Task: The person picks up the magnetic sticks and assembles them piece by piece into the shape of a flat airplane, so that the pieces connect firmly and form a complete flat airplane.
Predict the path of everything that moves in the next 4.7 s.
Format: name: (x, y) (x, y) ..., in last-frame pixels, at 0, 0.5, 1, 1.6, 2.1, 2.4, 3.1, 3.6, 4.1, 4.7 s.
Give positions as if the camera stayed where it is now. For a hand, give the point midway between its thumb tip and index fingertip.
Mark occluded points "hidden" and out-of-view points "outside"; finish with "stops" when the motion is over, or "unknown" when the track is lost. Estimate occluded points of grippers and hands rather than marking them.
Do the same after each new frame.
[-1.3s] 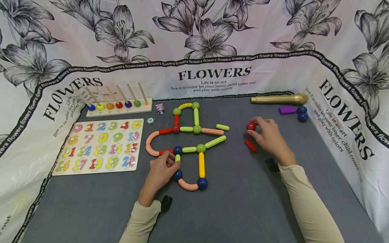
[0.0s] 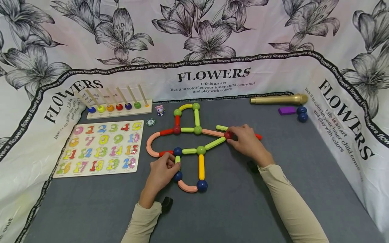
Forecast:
short red magnetic stick: (258, 136) (258, 136) (258, 136) (253, 135) (251, 133) (246, 127) (234, 129) stops
short red magnetic stick: (251, 146) (251, 146) (251, 146) (251, 146) (251, 146) (251, 146) (251, 146) (251, 146) (252, 147) (243, 139)
right hand: (230, 136) (230, 137) (253, 129) (254, 133) (251, 134) (248, 125) (238, 125) (239, 126) (249, 142) (248, 136)

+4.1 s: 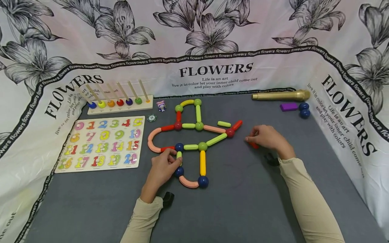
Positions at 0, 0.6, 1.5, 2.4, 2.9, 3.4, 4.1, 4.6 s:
short red magnetic stick: (253, 144) (245, 135) (242, 136) stops
blue magnetic ball: (305, 113) (305, 113) (305, 113) (302, 115) (275, 114) (247, 118) (243, 121) (243, 121)
right hand: (250, 138) (249, 132) (249, 132) (302, 114) (276, 112) (248, 116) (255, 111) (295, 102)

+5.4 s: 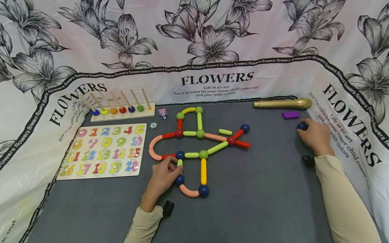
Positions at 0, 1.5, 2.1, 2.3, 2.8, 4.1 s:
blue magnetic ball: (302, 126) (255, 146) stops
short green magnetic stick: (225, 132) (225, 132) (225, 132) (225, 132) (223, 131) (251, 136)
right hand: (302, 125) (255, 146) (243, 130) (235, 128) (225, 132) (254, 136)

